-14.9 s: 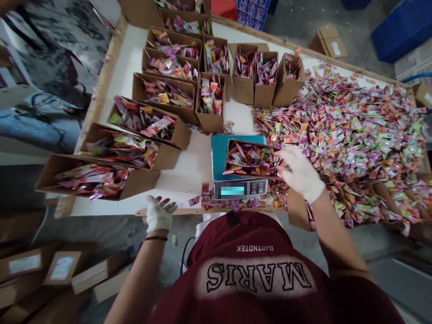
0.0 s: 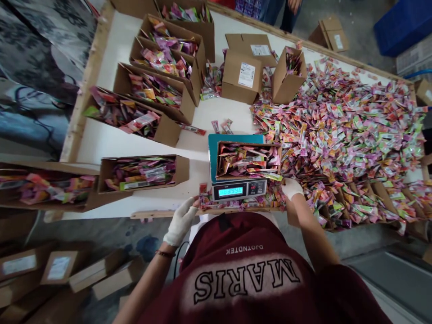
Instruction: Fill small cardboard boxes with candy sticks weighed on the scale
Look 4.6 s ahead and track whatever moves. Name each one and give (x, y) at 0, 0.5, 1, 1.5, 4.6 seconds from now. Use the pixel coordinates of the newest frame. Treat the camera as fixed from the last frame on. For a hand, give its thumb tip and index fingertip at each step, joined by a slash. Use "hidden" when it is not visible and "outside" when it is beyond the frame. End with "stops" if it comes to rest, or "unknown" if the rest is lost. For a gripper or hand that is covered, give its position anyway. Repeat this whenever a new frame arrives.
left hand: (200, 202)/(200, 198) (203, 199)/(203, 194) (194, 198)/(192, 193) (177, 194)/(178, 196) (199, 166)/(199, 158)
right hand: (275, 185)/(278, 184) (264, 164)/(259, 149) (326, 158)/(327, 157) (324, 157)/(324, 154) (283, 170)/(284, 155)

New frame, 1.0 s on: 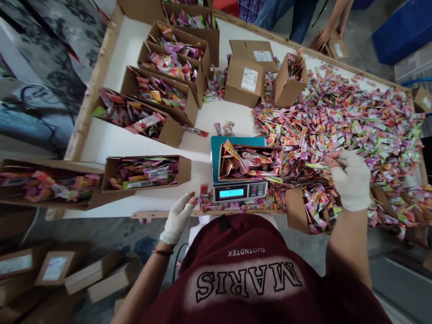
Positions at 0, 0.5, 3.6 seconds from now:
left hand: (196, 198)/(194, 193) (179, 194)/(180, 196) (202, 167)/(202, 159)
right hand: (326, 161)/(327, 160) (325, 160)/(325, 156) (285, 171)/(286, 157)

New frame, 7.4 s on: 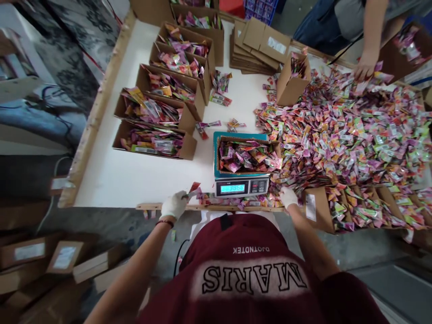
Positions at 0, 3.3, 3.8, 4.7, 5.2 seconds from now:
small cardboard box of candy sticks: (248, 156) hidden (134, 135) stops
small cardboard box of candy sticks: (327, 209) (255, 152) (255, 155) stops
handful of candy sticks: hidden hidden hidden (294, 156) (260, 141)

